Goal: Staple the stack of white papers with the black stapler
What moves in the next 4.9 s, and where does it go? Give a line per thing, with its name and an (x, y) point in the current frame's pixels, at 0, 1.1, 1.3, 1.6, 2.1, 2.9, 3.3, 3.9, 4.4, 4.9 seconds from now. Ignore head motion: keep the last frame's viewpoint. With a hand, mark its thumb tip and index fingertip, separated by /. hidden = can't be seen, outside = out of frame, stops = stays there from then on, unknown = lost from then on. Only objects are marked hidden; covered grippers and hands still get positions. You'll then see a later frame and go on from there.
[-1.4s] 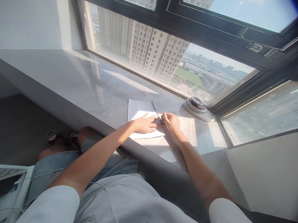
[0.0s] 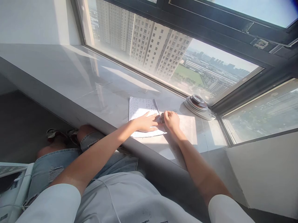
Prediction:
black stapler: (162, 118) (161, 119) (161, 119) (161, 119) (160, 119) (160, 118) (165, 117) (165, 117) (165, 117) (167, 116)
left hand: (157, 129)/(162, 127) (157, 129)/(162, 126) (157, 130)/(162, 126) (157, 130)/(162, 126) (157, 130)/(159, 128) (157, 129)/(158, 128) (156, 129)/(160, 122) stops
right hand: (166, 112)/(167, 119) (165, 112)/(166, 120) (165, 112)/(166, 119) (165, 113)/(166, 120) (163, 113)/(163, 119) (164, 112)/(163, 118) (172, 112)/(170, 118) (171, 112)/(169, 118) (171, 112)/(169, 118) (176, 108)/(173, 114)

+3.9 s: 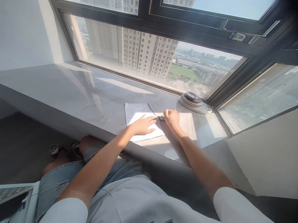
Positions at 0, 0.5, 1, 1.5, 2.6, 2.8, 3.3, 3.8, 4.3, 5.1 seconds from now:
black stapler: (162, 118) (162, 118) (165, 116) (163, 116) (151, 118) (150, 120) (159, 123) (168, 127) stops
stack of white papers: (142, 121) (142, 121) (142, 121) (142, 121) (142, 121) (142, 121) (142, 121) (142, 121) (160, 129) (123, 124)
left hand: (155, 130)/(158, 122) (155, 130)/(157, 122) (155, 130)/(158, 123) (154, 130)/(157, 121) (147, 116)/(142, 122) (148, 117)/(142, 122) (147, 120)/(141, 124) (146, 120)/(141, 124) (141, 117)/(138, 122) (102, 109)/(103, 113)
right hand: (167, 112)/(166, 118) (167, 112)/(166, 118) (171, 107)/(169, 114) (166, 109)/(166, 114) (149, 120)/(151, 121) (152, 123)/(156, 123) unknown

